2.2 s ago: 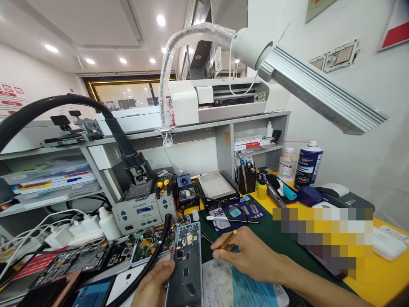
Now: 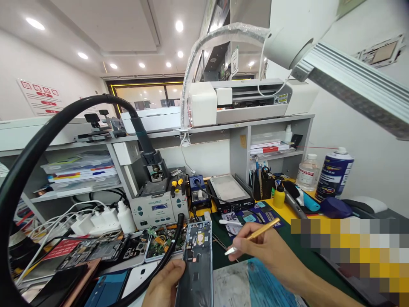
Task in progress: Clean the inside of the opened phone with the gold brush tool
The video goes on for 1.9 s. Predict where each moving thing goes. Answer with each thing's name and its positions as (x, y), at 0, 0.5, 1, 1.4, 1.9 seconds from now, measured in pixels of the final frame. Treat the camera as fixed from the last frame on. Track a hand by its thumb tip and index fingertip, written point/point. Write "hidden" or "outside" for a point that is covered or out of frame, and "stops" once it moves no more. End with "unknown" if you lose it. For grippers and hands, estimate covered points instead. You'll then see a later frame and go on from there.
gold brush tool: (254, 235) (255, 235) (250, 233) (250, 240) (242, 279)
right hand: (232, 238)/(237, 247) (236, 237)/(238, 244) (236, 238)/(239, 247) (228, 246)/(232, 255) (220, 278)/(217, 289)

